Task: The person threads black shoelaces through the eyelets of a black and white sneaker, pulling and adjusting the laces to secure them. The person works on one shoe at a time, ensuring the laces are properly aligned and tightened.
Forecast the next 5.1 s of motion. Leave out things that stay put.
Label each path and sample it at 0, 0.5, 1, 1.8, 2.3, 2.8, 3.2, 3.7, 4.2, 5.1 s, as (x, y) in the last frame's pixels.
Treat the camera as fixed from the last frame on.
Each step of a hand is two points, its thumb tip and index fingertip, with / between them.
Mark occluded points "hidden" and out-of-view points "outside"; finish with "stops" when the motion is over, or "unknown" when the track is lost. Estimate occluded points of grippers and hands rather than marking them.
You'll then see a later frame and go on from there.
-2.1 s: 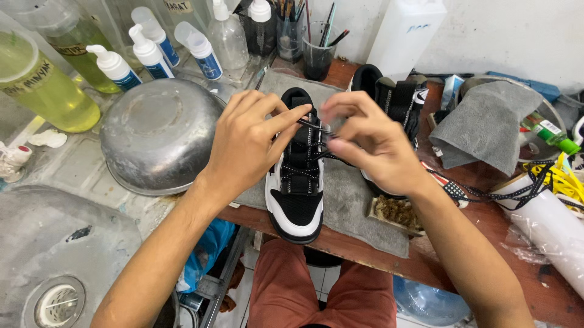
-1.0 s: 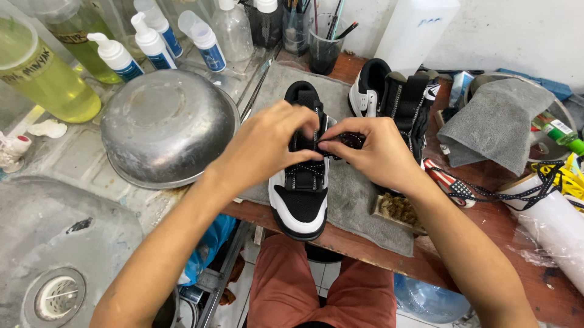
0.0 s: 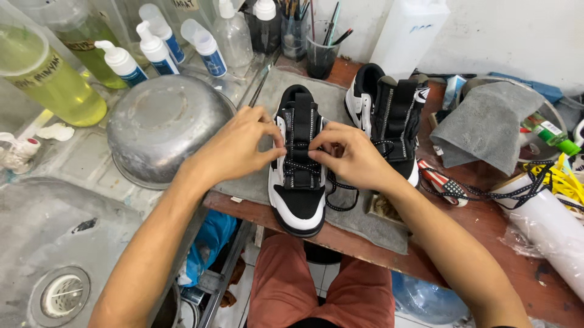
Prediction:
black shoelace with white dots: (310, 160) (306, 164) (305, 165) (306, 165) (306, 165) (299, 156) (312, 153) (302, 154) (300, 157) (294, 164)
left hand: (281, 153)/(276, 152) (288, 161)/(289, 156) (292, 163)/(293, 153) (295, 164)/(294, 155) (290, 161)/(295, 154) (204, 87)/(206, 79) (245, 112)/(247, 115) (249, 132)/(231, 136) (266, 146)/(254, 144) (262, 131)/(275, 126)
right hand: (316, 156)/(313, 155) (312, 160)/(307, 157) (312, 162)/(307, 158) (312, 164)/(309, 155) (313, 160)/(309, 154) (321, 160)/(317, 154) (332, 145)/(326, 141) (322, 151)/(319, 145) (312, 163)/(308, 150) (344, 134)/(338, 111)

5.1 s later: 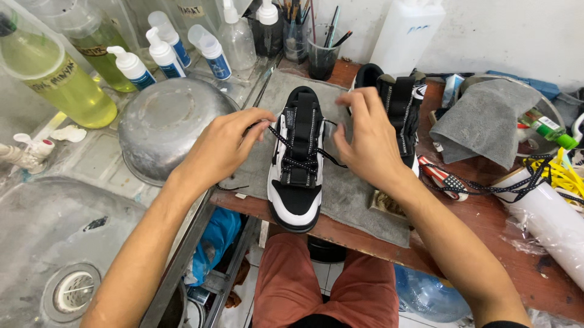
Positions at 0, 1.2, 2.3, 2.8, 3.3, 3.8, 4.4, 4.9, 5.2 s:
black shoelace with white dots: (297, 157) (292, 151) (290, 168) (286, 165) (286, 165) (290, 166) stops
left hand: (266, 126)/(278, 121) (243, 106)/(253, 96) (237, 91)/(239, 84) (283, 156)/(284, 141) (282, 159)/(286, 148) (285, 160)/(296, 145) (287, 156)/(292, 147) (283, 150)/(287, 147) (283, 150)/(288, 146)
right hand: (344, 129)/(338, 106) (295, 152)/(297, 161) (298, 175)/(295, 176) (298, 160)/(296, 154) (296, 158)/(292, 152) (299, 156)/(299, 149) (298, 158)/(299, 151) (297, 153)/(297, 149) (298, 145)/(300, 141)

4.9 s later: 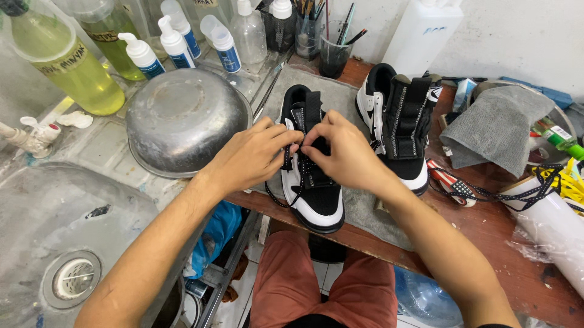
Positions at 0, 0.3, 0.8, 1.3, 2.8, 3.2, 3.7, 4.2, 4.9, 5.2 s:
black shoelace with white dots: (299, 162) (303, 162) (321, 146) (322, 149) (324, 157) (325, 157) (325, 154) (322, 152) (327, 142) (330, 142)
left hand: (294, 147)/(298, 143) (294, 146)/(299, 143) (285, 151)/(300, 143) (294, 152)/(301, 142) (329, 109)/(329, 110) (333, 106)/(323, 114) (333, 107)/(324, 112) (330, 109)/(322, 111) (333, 132)/(329, 128) (326, 123)/(334, 108)
right hand: (307, 150)/(307, 146) (309, 142)/(311, 139) (561, 28)/(542, 34) outside/(566, 103) (340, 132)/(342, 130) (330, 155)/(333, 151) (332, 159)/(332, 156) (333, 145)/(329, 143) (375, 90)/(375, 95) (465, 45)/(457, 64)

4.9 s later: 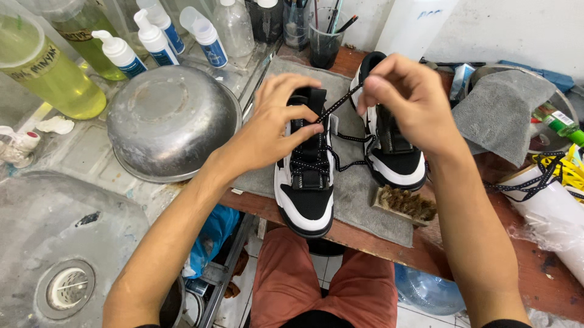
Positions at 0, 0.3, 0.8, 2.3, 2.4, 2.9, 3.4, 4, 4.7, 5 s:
black shoelace with white dots: (317, 141) (319, 141) (317, 148) (332, 140) (332, 147) (336, 148) (334, 150) (332, 152) (321, 150) (311, 141)
left hand: (322, 130)/(318, 125) (314, 121)/(323, 104) (309, 117)/(315, 76) (330, 115)/(352, 119) (339, 130)/(351, 125) (340, 138)/(345, 137) (331, 136)/(337, 128) (320, 143)/(322, 141) (313, 126)/(308, 123) (210, 31)/(217, 29)
right hand: (365, 83)/(366, 89) (462, 31)/(453, 52) (341, 150)/(338, 138) (352, 122)/(352, 118) (353, 121)/(352, 116) (349, 129)/(350, 120) (346, 140)/(348, 131) (334, 147)/(343, 141) (332, 142)/(333, 136) (336, 150)/(330, 150)

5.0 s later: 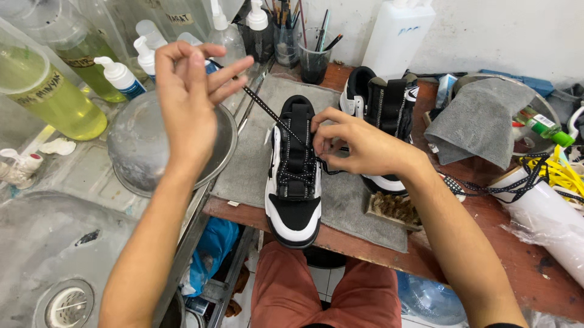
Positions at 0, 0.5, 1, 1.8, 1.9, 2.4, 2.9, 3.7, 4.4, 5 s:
black shoelace with white dots: (299, 150) (298, 164) (299, 154) (299, 155) (298, 155) (318, 146) (297, 154) (292, 152) (292, 157) (283, 166)
left hand: (201, 54)/(208, 53) (290, 151)/(292, 146) (233, 81)/(231, 77) (298, 137)/(311, 118) (294, 127)/(305, 124) (300, 163)/(320, 154) (282, 142)/(295, 140) (229, 106)/(239, 94) (271, 128)/(286, 112) (272, 148)/(278, 143)
right hand: (325, 158)/(319, 159) (327, 173)/(322, 171) (324, 160)/(321, 154) (302, 142)/(311, 140) (304, 147)/(305, 139) (368, 83)/(374, 70) (334, 134)/(330, 107) (321, 148)/(322, 136) (311, 131)/(306, 125) (292, 153)/(288, 147)

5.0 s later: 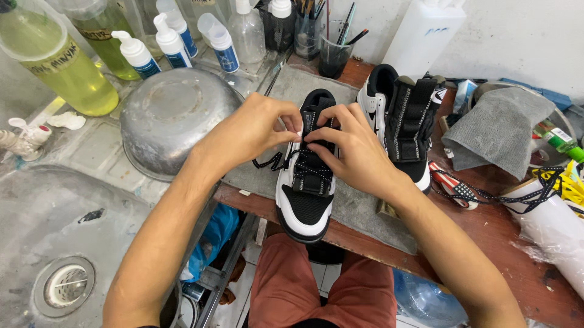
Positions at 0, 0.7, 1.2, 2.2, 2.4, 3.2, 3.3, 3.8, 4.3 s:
black and white sneaker: (307, 169) (309, 167) (308, 167) (314, 168) (315, 167) stops
black shoelace with white dots: (304, 159) (306, 156) (306, 157) (322, 148) (324, 145) (325, 153) (325, 154) (330, 144) (333, 143)
left hand: (295, 139)/(302, 135) (297, 148)/(302, 143) (299, 139)/(310, 126) (286, 126)/(312, 125) (288, 136)/(313, 124) (305, 146)/(308, 144) (307, 141)/(308, 141) (303, 156)/(305, 147) (326, 143)/(330, 140)
right hand: (314, 146)/(311, 139) (311, 146)/(309, 142) (314, 145)/(312, 142) (486, 39)/(482, 48) outside/(569, 62) (354, 152)/(356, 147) (347, 157)/(350, 155) (365, 125)/(375, 123) (379, 102)/(378, 117)

